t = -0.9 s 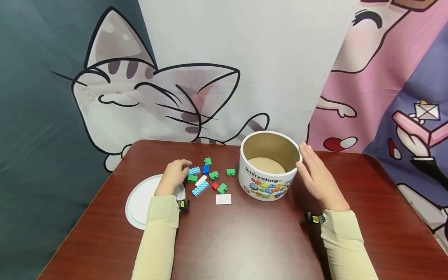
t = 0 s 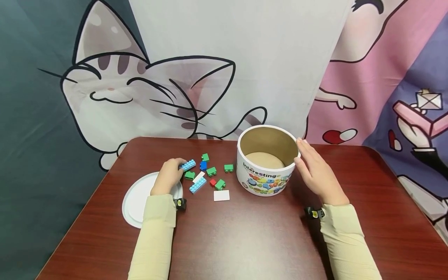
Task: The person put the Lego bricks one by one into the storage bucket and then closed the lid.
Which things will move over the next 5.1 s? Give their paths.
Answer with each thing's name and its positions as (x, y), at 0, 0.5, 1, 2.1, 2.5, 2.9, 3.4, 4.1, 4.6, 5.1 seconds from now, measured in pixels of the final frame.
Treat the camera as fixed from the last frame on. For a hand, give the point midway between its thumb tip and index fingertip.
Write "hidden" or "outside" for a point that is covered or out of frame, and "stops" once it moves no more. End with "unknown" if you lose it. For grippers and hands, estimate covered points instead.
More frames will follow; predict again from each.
long light blue Lego brick: (188, 166) (195, 157) (210, 150) (247, 139) (257, 135) (265, 146) (269, 166) stops
left hand: (183, 165) (190, 158) (205, 153) (241, 141) (254, 137) (263, 139) (243, 132) (202, 150) (193, 168) (193, 174)

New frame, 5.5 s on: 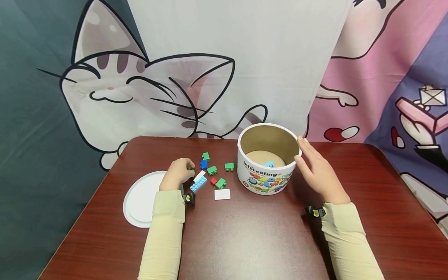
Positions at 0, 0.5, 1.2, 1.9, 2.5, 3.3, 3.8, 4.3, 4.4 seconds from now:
green Lego brick: (192, 170) (193, 162) (207, 148) (231, 144) (256, 140) (259, 163) stops
left hand: (192, 171) (195, 160) (208, 146) (233, 143) (259, 140) (256, 130) (221, 135) (206, 147) (207, 149)

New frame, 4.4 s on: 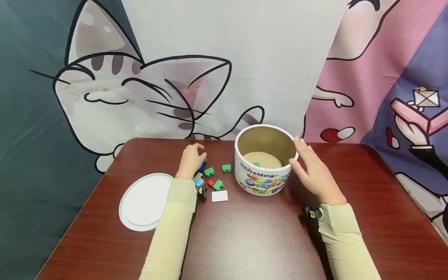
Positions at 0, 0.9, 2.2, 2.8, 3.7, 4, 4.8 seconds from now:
green Lego brick: (205, 160) (203, 156) (219, 144) (236, 140) (262, 144) (267, 160) (267, 160)
left hand: (204, 151) (204, 156) (220, 144) (237, 140) (264, 143) (260, 134) (218, 142)

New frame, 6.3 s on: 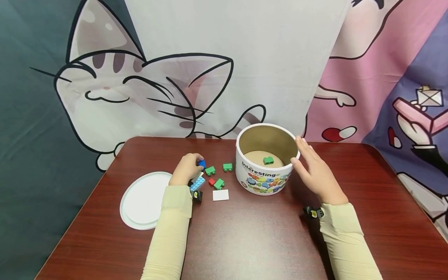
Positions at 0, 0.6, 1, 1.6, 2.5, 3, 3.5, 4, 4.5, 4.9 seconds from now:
small dark blue Lego brick: (202, 164) (207, 156) (214, 149) (223, 145) (250, 140) (256, 143) hidden hidden hidden hidden
left hand: (202, 163) (207, 156) (214, 150) (224, 146) (252, 140) (258, 137) (242, 132) (221, 150) (203, 167) (199, 172)

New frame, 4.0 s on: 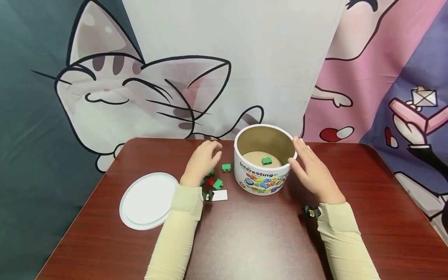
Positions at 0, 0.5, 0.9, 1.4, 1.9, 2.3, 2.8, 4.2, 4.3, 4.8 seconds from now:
narrow white Lego brick: (196, 177) (196, 177) (198, 175) (198, 174) (198, 174) (199, 172) (203, 164) (251, 135) (255, 136) (252, 164)
left hand: (220, 150) (202, 167) (198, 173) (197, 175) (197, 175) (197, 172) (203, 164) (252, 134) (255, 135) (250, 133)

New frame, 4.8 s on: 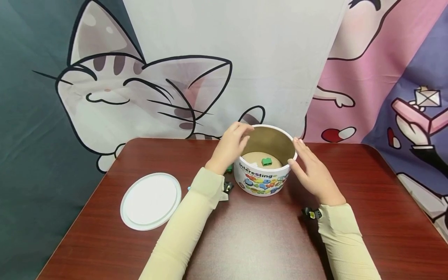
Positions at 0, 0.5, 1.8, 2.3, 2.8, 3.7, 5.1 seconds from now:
green Lego brick: (210, 172) (210, 172) (210, 172) (209, 170) (213, 165) (222, 148) (254, 140)
left hand: (251, 133) (230, 142) (212, 171) (211, 171) (215, 166) (223, 148) (257, 138)

